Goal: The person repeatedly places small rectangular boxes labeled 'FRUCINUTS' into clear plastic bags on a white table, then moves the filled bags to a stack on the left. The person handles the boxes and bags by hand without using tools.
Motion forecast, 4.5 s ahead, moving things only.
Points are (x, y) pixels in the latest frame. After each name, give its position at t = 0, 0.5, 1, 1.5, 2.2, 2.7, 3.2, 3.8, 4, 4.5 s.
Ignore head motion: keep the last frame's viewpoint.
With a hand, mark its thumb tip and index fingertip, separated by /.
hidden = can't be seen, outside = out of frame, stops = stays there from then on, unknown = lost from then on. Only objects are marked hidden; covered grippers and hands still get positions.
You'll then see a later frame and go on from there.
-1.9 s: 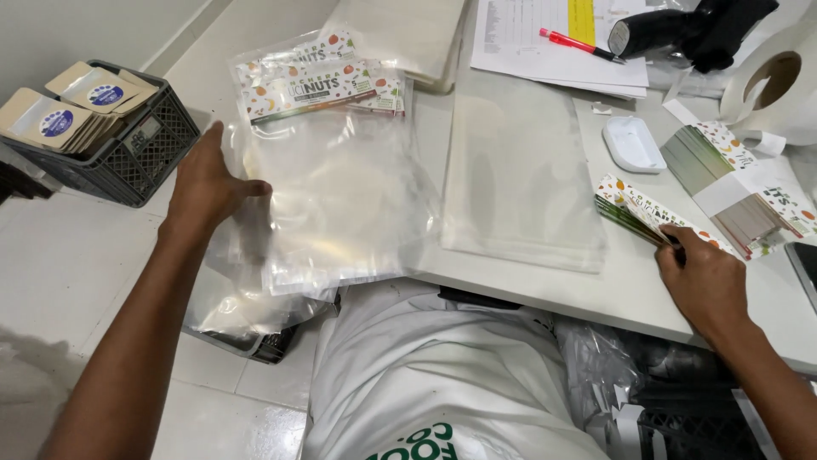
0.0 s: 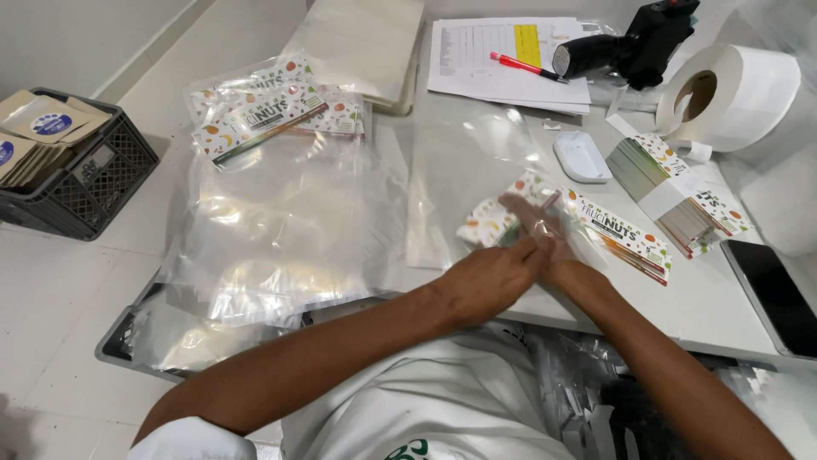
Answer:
FruciNuts printed card: (508, 215) (475, 154) (406, 114) (286, 110) stops
clear plastic bag: (483, 185) (487, 203) (417, 213) (294, 202) (293, 212) (298, 203) stops
left hand: (518, 271)/(541, 253) (534, 291)/(555, 270) (364, 169)/(360, 155) (226, 152)/(170, 151) (267, 162)/(194, 140) (293, 156)/(215, 106) (469, 291)/(485, 286) (456, 290)/(486, 270) (454, 282)/(487, 262) (444, 269)/(475, 259)
right hand: (519, 232)/(510, 208) (478, 187)/(486, 163) (419, 209)/(432, 166) (369, 183)/(391, 164) (317, 229)/(365, 183) (436, 219)/(437, 184) (613, 248)/(618, 234) (621, 256)/(628, 252) (623, 250)/(621, 241) (633, 251)/(623, 233)

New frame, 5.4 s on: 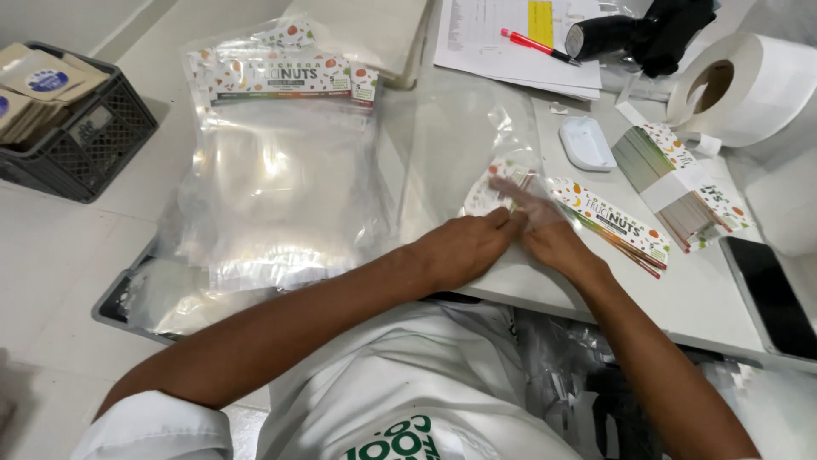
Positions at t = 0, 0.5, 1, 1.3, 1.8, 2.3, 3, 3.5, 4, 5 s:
FruciNuts printed card: (500, 192) (483, 133) (481, 135) (486, 122) (288, 79) (302, 81) stops
clear plastic bag: (475, 166) (486, 185) (487, 191) (483, 196) (299, 173) (301, 182) stops
FruciNuts printed card: (610, 222) (610, 222) (610, 222) (610, 222) (610, 222) (625, 214) (619, 308) (544, 264) (501, 140) (388, 46)
clear plastic bag: hidden hidden hidden hidden (492, 176) (492, 176) (494, 169) (489, 179) (500, 185) (346, 156)
left hand: (496, 241)/(514, 227) (516, 259)/(540, 244) (486, 214)/(450, 172) (491, 189)/(442, 141) (264, 172)/(214, 94) (480, 280)/(482, 276) (506, 240)/(503, 232) (511, 241)/(520, 226) (547, 270)/(573, 244) (355, 176)/(329, 98)
right hand: (513, 193)/(498, 184) (487, 174)/(488, 140) (452, 168)/(479, 145) (445, 176)/(469, 133) (605, 237)/(618, 219) (618, 236)/(628, 239) (570, 312)/(549, 291) (545, 273)/(520, 260) (495, 195)/(498, 167) (466, 285)/(449, 257)

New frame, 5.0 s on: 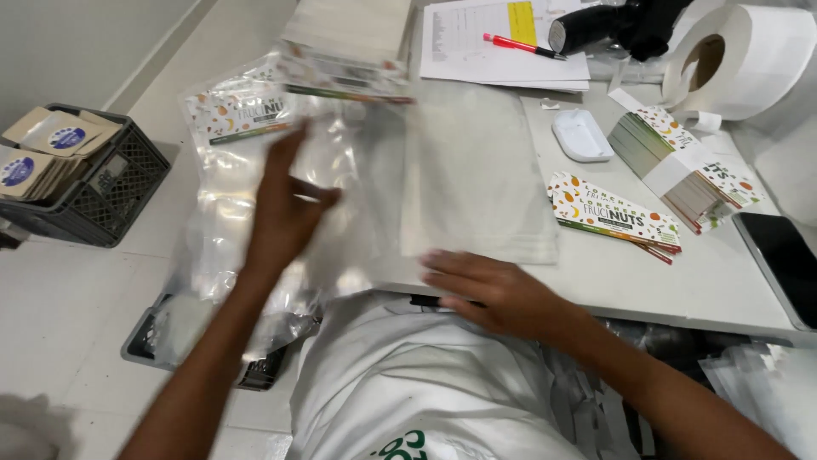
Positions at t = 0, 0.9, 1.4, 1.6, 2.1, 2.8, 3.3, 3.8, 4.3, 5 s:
FruciNuts printed card: (345, 74) (262, 111) (262, 111) (262, 111) (262, 111) (262, 111) hidden hidden hidden hidden
clear plastic bag: (325, 179) (284, 205) (284, 205) (284, 205) (284, 205) (284, 205) hidden hidden hidden hidden
FruciNuts printed card: (615, 213) (597, 202) (515, 312) (502, 264) (471, 140) (443, 134) (276, 106) (269, 122) stops
clear plastic bag: (479, 172) (479, 172) (471, 180) (467, 179) (481, 186) (457, 203) (298, 203) (261, 216) stops
FruciNuts printed card: hidden hidden (611, 214) (611, 214) (611, 214) (611, 214) (611, 214) (598, 199) (602, 203) (496, 272)
left hand: (336, 197)/(302, 127) (448, 275)/(468, 244) (471, 254)/(462, 250) (490, 252)/(490, 233) (526, 259)/(549, 240) (478, 225)/(438, 184) (261, 202)/(231, 134) (451, 264)/(446, 247) (469, 257)/(442, 244) (477, 252)/(471, 236)
right hand: (453, 291)/(434, 265) (624, 225)/(624, 215) (545, 308)/(509, 295) (524, 270)/(495, 255) (490, 187)/(488, 162) (443, 202)/(464, 139) (548, 235)/(540, 219) (612, 224)/(620, 222) (617, 229)/(628, 220) (520, 278)/(490, 265)

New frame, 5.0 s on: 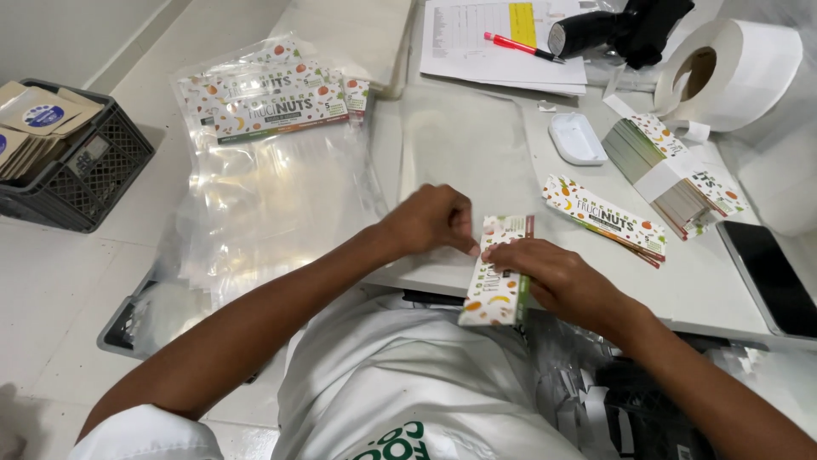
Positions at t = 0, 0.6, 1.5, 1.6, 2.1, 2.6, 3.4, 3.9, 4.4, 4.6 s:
FruciNuts printed card: (499, 270) (471, 142) (376, 83) (312, 79) (294, 94) (291, 95) (291, 95) (291, 95) (291, 95) hidden
clear plastic bag: (470, 172) (481, 180) (371, 188) (314, 189) (293, 193) (290, 196) (290, 196) (290, 196) (290, 196) hidden
FruciNuts printed card: (605, 215) (605, 215) (605, 215) (605, 215) (594, 205) (613, 229) (474, 171) (460, 136) (439, 114) (342, 72)
clear plastic bag: hidden hidden (481, 174) (481, 174) (481, 174) (479, 171) (475, 171) (476, 186) (452, 199) (322, 184)
left hand: (475, 249)/(470, 234) (513, 252)/(537, 235) (371, 187)/(332, 105) (316, 184)/(276, 99) (346, 190)/(325, 136) (454, 249)/(456, 248) (505, 246)/(528, 226) (506, 262)/(527, 250) (450, 202)/(411, 148) (338, 177)/(299, 98)
right hand: (518, 276)/(490, 263) (463, 178)/(484, 148) (416, 264)/(416, 231) (471, 271)/(460, 257) (600, 226)/(611, 231) (627, 254)/(613, 233) (476, 196)/(468, 161) (445, 175)/(466, 148) (424, 187)/(445, 139) (464, 269)/(454, 240)

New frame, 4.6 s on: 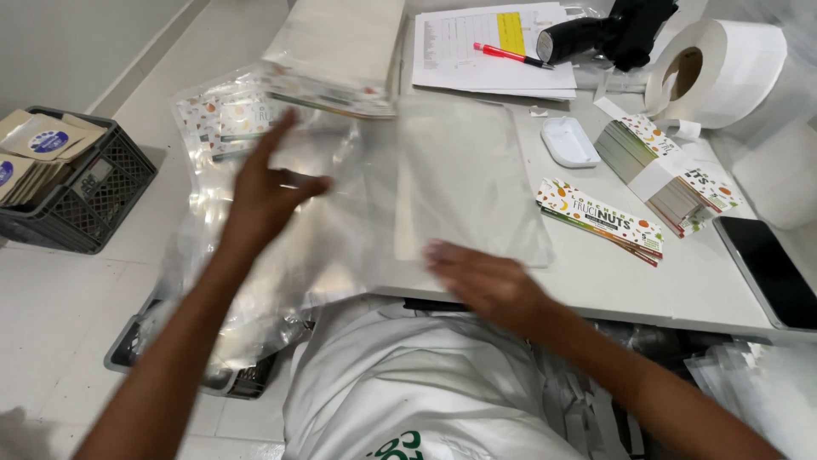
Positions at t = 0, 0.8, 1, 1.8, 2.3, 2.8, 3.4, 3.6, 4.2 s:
FruciNuts printed card: (328, 89) (263, 114) (263, 114) (263, 114) (263, 114) (263, 114) hidden hidden hidden
clear plastic bag: (313, 198) (270, 206) (270, 206) (270, 206) (270, 206) (270, 206) hidden hidden hidden
FruciNuts printed card: (600, 215) (586, 208) (589, 198) (492, 261) (452, 150) (439, 143) (293, 84) (276, 97) (261, 109)
clear plastic bag: (470, 181) (470, 181) (466, 181) (456, 184) (461, 192) (456, 190) (296, 191) (291, 193) (271, 207)
FruciNuts printed card: hidden hidden hidden (580, 212) (580, 212) (580, 212) (580, 212) (580, 212) (571, 197)
left hand: (329, 190)/(288, 116) (448, 272)/(446, 238) (428, 255)/(433, 266) (479, 251)/(484, 234) (514, 251)/(534, 237) (519, 272)/(521, 238) (297, 195)/(253, 118) (252, 210)/(221, 135) (450, 271)/(440, 257)
right hand: (455, 275)/(443, 247) (591, 230)/(600, 234) (613, 220)/(608, 208) (511, 271)/(488, 257) (485, 178)/(474, 161) (428, 173)/(456, 151) (482, 259)/(473, 239) (569, 224)/(588, 213) (595, 221)/(603, 224)

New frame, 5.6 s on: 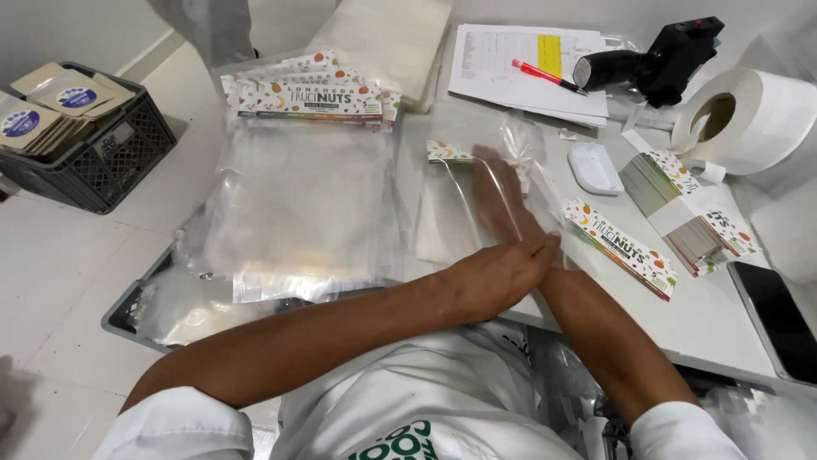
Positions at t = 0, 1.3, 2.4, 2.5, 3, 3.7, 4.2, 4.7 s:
FruciNuts printed card: (472, 155) (476, 146) (307, 97) stops
clear plastic bag: (492, 198) (489, 212) (311, 193) stops
FruciNuts printed card: (620, 245) (620, 245) (604, 223) (600, 223) (610, 225) (558, 315) (544, 314) (496, 197)
left hand: (527, 260)/(550, 239) (524, 261)/(490, 208) (475, 273)/(471, 224) (490, 300)/(486, 272) (493, 275)/(474, 262) (497, 275)/(470, 254) (500, 275)/(485, 260) (530, 262)/(550, 244)
right hand: (479, 169)/(470, 162) (471, 187)/(482, 153) (626, 258)/(629, 257) (624, 257)/(630, 261) (630, 247)/(638, 249) (566, 324)/(547, 297) (536, 327)/(531, 302) (508, 210)/(497, 193)

